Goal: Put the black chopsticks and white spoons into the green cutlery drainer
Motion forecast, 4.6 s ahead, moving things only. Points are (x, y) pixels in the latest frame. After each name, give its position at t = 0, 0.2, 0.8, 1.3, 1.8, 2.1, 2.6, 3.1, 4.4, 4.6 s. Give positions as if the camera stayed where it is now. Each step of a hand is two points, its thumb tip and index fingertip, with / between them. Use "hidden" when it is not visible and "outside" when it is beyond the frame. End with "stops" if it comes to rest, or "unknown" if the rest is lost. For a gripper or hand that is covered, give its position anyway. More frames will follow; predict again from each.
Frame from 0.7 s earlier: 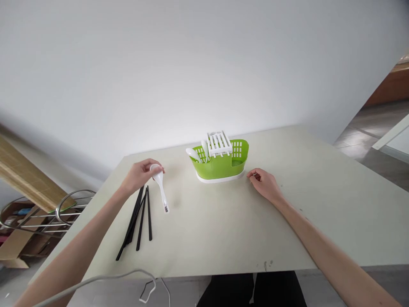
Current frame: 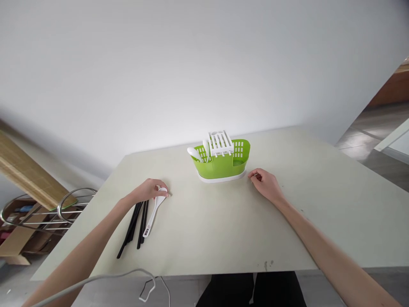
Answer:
white spoon: (155, 211) (156, 209) (158, 202) stops
pair of white spoons: (201, 153) (201, 153) (201, 153) (204, 150) (203, 148) (192, 140) (164, 179) (164, 212) (172, 207) (172, 207)
left hand: (170, 195)/(167, 194) (171, 192)/(167, 189) (198, 142)/(195, 146) (206, 147)/(203, 148) (200, 140)/(199, 145) (180, 122)/(178, 129) (162, 158)/(157, 164) (173, 190)/(168, 193) (228, 155)/(230, 140) (225, 157)/(228, 143)

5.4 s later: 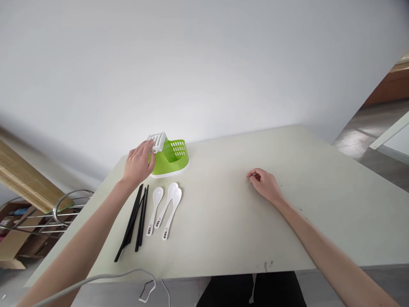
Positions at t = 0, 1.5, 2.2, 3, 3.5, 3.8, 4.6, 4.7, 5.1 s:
left hand: (154, 154)/(156, 143) (224, 185)/(226, 184) (222, 185)/(224, 185) (225, 187)/(228, 187) (224, 188)/(227, 187) (225, 189)/(228, 188) (215, 197)/(222, 195) (196, 193)/(202, 191) (143, 204)/(136, 198)

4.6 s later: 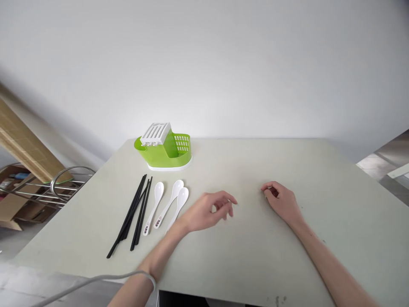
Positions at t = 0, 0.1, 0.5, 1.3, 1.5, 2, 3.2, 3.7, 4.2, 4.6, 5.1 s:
bunch of black chopsticks: (134, 214) (134, 214) (135, 215) (125, 216) (125, 213) (126, 204) (211, 207) (215, 212) stops
left hand: (228, 207)/(236, 206) (208, 199)/(214, 197) (145, 197)/(138, 189) (130, 218)/(128, 207) (125, 219)/(127, 210) (123, 211)/(126, 208) (193, 224)/(208, 207) (214, 220)/(209, 201) (176, 207)/(163, 189) (179, 211)/(162, 190) (176, 210)/(162, 191)

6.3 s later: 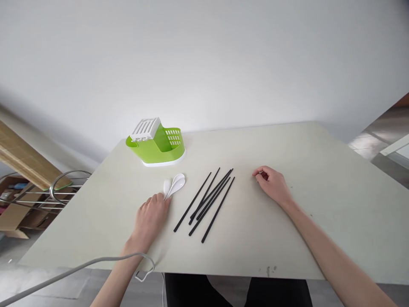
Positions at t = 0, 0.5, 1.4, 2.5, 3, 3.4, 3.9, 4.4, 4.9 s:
green cutlery drainer: (157, 145) (157, 145) (157, 145) (159, 144) (189, 139) (225, 140) (230, 142) stops
white spoon: (164, 194) (196, 187) (241, 199) (238, 204) stops
pair of white spoons: (172, 190) (207, 184) (249, 198) (250, 207) stops
left hand: (168, 199)/(164, 207) (198, 193)/(194, 200) (242, 207)/(236, 207) (163, 142)/(147, 129) (200, 134)/(192, 124) (239, 140)/(235, 128) (199, 143)/(199, 137) (184, 162)/(180, 172) (188, 166)/(183, 176)
right hand: (259, 177)/(254, 178) (261, 174)/(256, 175) (274, 170)/(269, 169) (269, 171)/(265, 171) (269, 170)/(264, 171) (267, 170)/(262, 171) (267, 170)/(262, 171) (267, 172)/(263, 173) (268, 174)/(264, 176)

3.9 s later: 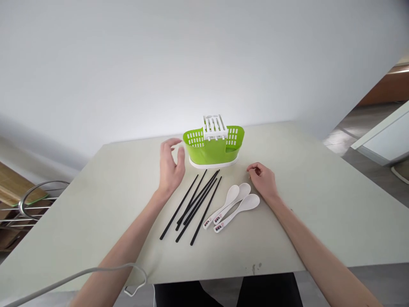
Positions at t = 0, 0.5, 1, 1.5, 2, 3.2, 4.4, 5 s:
pair of black chopsticks: (183, 205) (183, 205) (183, 205) (183, 205) (183, 205) (183, 203) (181, 194) (176, 190)
left hand: (182, 148)/(183, 142) (170, 168)/(167, 178) (175, 171)/(170, 182) (181, 177)/(176, 185) (185, 180)/(179, 189) (195, 194)/(187, 191) (187, 194)/(190, 191) (181, 189)/(184, 187)

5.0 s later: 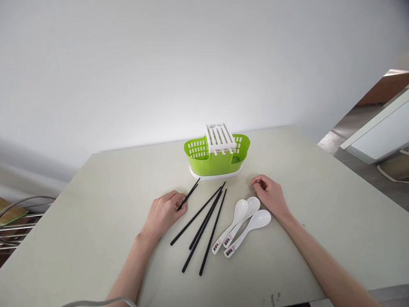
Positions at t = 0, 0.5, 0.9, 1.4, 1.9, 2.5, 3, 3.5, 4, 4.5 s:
pair of black chopsticks: (179, 207) (179, 198) (134, 190) (169, 205) (174, 210) (185, 216) (192, 214) (201, 211) (205, 216) (216, 251)
left hand: (183, 203)/(186, 200) (184, 195)/(187, 191) (144, 185)/(139, 195) (165, 186)/(160, 194) (174, 188)/(169, 196) (183, 191)/(187, 195) (187, 193)/(205, 196) (198, 197)/(210, 203) (199, 199)/(209, 209) (219, 231)/(223, 250)
right hand: (255, 185)/(252, 186) (256, 184)/(252, 186) (255, 184)/(251, 185) (256, 186)/(256, 188) (180, 249)/(181, 239) (186, 224)/(181, 241) (194, 226)/(190, 237) (204, 226)/(203, 231) (210, 217)/(210, 231) (207, 199)/(210, 203)

